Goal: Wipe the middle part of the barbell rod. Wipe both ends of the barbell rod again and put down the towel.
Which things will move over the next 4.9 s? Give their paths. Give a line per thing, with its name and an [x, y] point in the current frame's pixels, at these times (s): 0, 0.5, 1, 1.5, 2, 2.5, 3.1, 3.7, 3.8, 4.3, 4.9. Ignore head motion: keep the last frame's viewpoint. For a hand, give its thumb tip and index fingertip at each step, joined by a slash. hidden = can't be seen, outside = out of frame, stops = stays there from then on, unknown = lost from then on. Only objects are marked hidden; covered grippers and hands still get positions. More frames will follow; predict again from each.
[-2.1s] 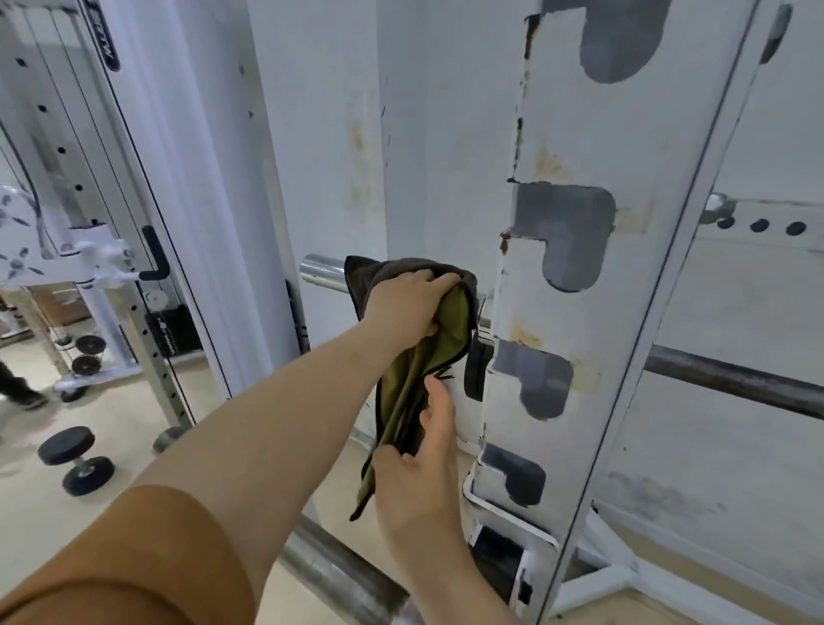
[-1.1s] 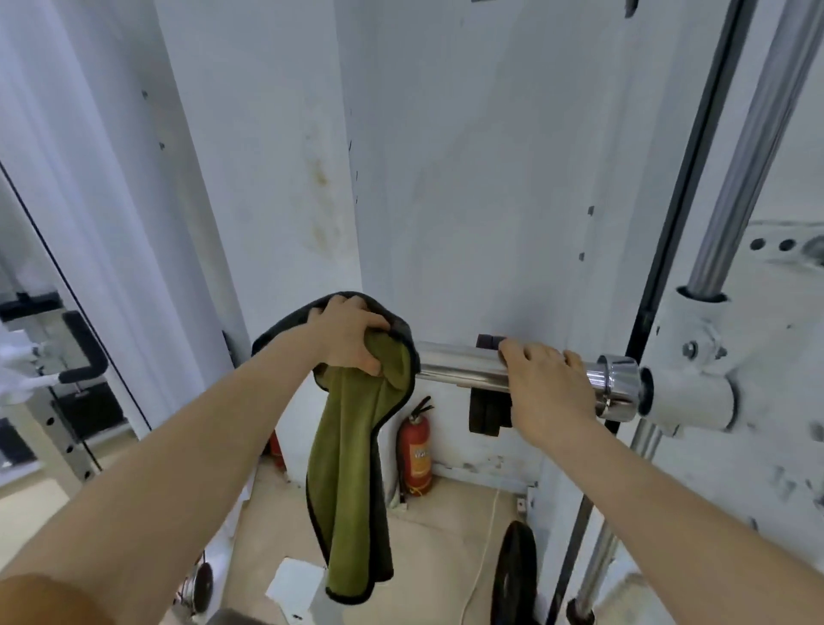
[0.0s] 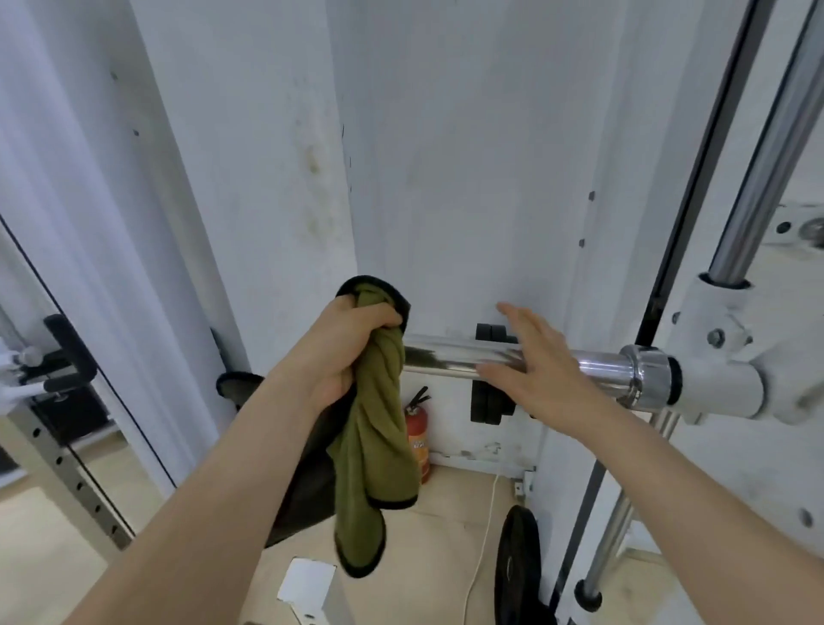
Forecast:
olive green towel with black trim: [364, 423] [516, 368] [402, 371] [460, 364] [542, 372] [564, 390] [475, 361] [615, 384] [614, 384] [598, 354] [666, 605]
left hand: [397, 318]/[398, 322] [380, 325]/[384, 348] [380, 332]/[378, 339] [382, 303]/[384, 343] [386, 315]/[389, 341] [422, 323]/[435, 329] [414, 326]/[427, 308] [551, 388]/[564, 328] [560, 389]/[574, 337] [535, 361]/[530, 364] [661, 409]/[671, 403]
right hand: [473, 371]/[491, 303] [474, 235]/[476, 226] [383, 362]/[378, 282] [420, 380]/[425, 301] [507, 393]/[526, 313] [574, 408]/[568, 334] [448, 375]/[446, 310] [593, 389]/[630, 313] [600, 429]/[646, 351] [588, 385]/[623, 320] [674, 523]/[670, 410]

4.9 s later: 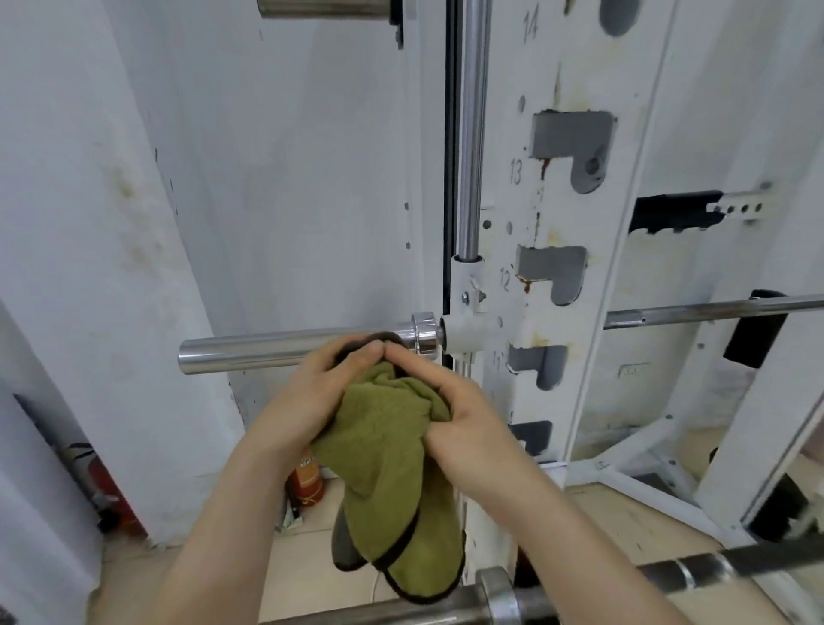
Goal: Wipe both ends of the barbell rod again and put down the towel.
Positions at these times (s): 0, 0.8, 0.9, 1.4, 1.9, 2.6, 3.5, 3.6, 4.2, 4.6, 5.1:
olive green towel with black trim: [390, 470] outside outside outside outside outside [711, 353] [724, 360] [709, 364] [715, 366] [724, 350]
left hand: [381, 346]/[396, 343] outside outside outside outside/[817, 332] outside [723, 346]/[717, 301] [730, 325]/[714, 306] [712, 319]/[718, 314] [735, 325]/[710, 322] [784, 305]/[721, 316]
right hand: [386, 415]/[374, 342] outside outside outside outside [802, 314]/[788, 307] [755, 312]/[777, 308] [752, 311]/[778, 306] [753, 312]/[766, 311] [756, 309]/[785, 307] [750, 313]/[770, 310]

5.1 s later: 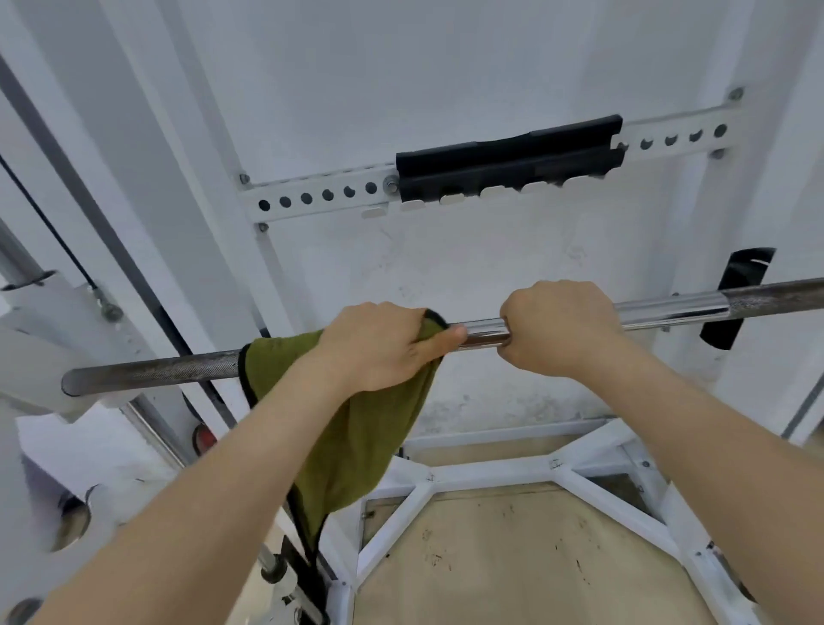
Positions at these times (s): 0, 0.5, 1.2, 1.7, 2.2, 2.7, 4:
olive green towel with black trim: [350, 419] [324, 427] [231, 433] [192, 443] [201, 453] [254, 450] [203, 435]
left hand: [469, 339]/[419, 347] [348, 305]/[321, 350] [258, 315]/[234, 364] [167, 320]/[149, 370] [177, 331]/[151, 385] [280, 316]/[259, 363] [133, 399]/[132, 326]
right hand: [507, 332]/[530, 330] [519, 332]/[540, 333] [447, 355]/[473, 340] [305, 354]/[319, 349] [307, 357]/[314, 356] [305, 367]/[329, 361] [176, 346]/[229, 356]

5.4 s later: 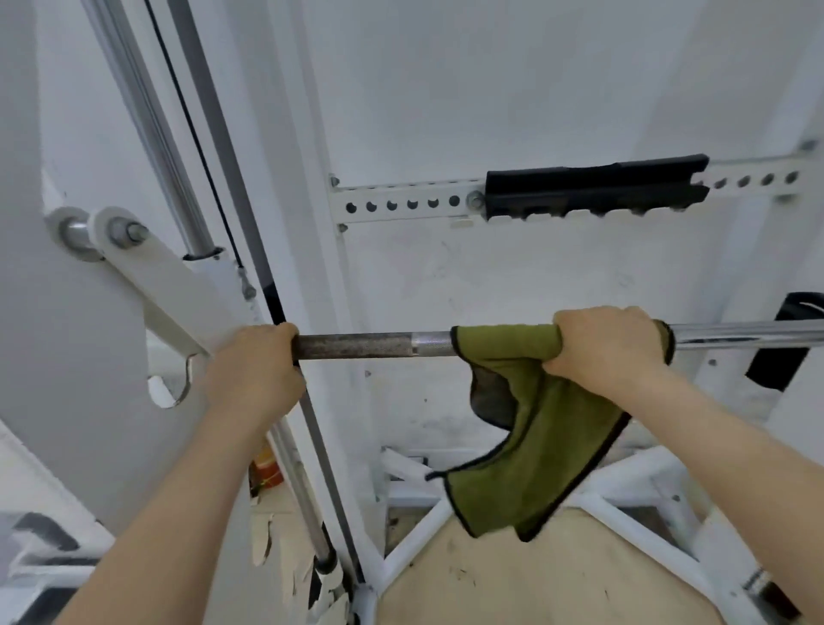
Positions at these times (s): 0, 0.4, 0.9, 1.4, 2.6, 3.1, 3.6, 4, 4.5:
olive green towel with black trim: [547, 419] [495, 387] outside outside outside outside outside outside outside
left hand: [281, 364]/[296, 356] [425, 365]/[438, 341] [725, 351]/[723, 334] [748, 344]/[725, 342] [740, 337]/[721, 342] [769, 350]/[768, 337] outside outside outside
right hand: [539, 351]/[555, 348] [478, 353]/[485, 340] outside outside outside [796, 357]/outside outside outside outside

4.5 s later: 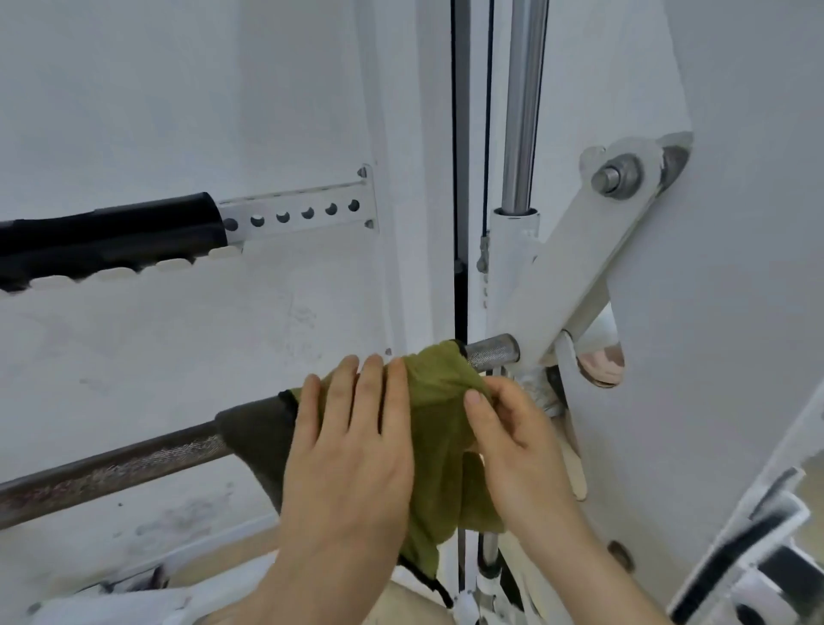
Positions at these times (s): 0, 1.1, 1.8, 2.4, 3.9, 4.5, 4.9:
olive green towel with black trim: [406, 445] [288, 505] [100, 594] [180, 509] [454, 458] [445, 464] [453, 444]
left hand: [389, 453]/[379, 375] [269, 394]/[263, 406] outside outside [458, 320]/[437, 354] [418, 452]/[416, 403] [444, 422]/[421, 421]
right hand: [464, 387]/[447, 395] [249, 473]/[272, 360] [23, 490]/[28, 487] [48, 494]/[7, 493] [482, 430]/[511, 377] [473, 401]/[472, 386] [456, 401]/[441, 427]

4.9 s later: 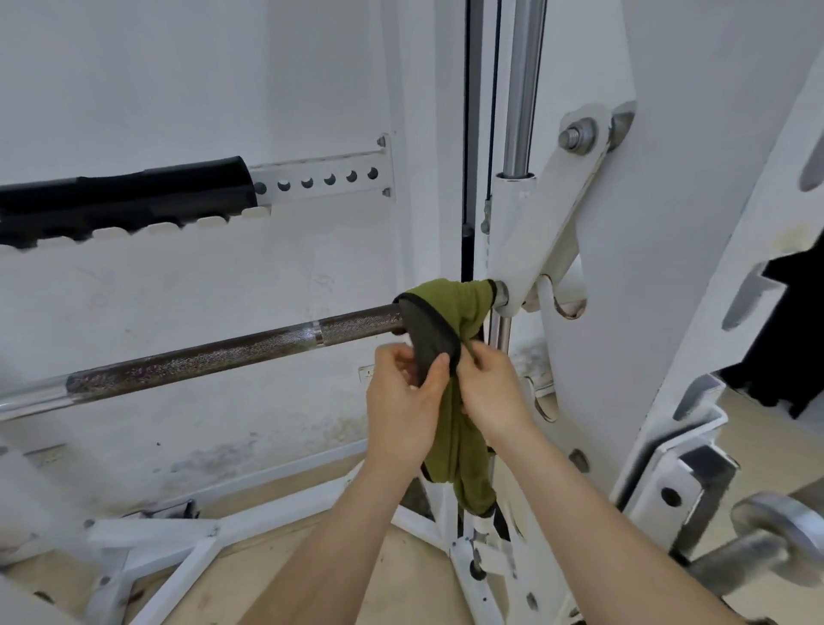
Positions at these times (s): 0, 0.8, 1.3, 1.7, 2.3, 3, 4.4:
olive green towel with black trim: [451, 374] [385, 624] outside outside hidden hidden hidden
left hand: [443, 354]/[423, 351] [323, 582]/[341, 621] outside outside unknown
right hand: [455, 341]/[441, 362] [401, 477]/[420, 497] [224, 479]/[208, 471] [45, 587]/[22, 565] unknown

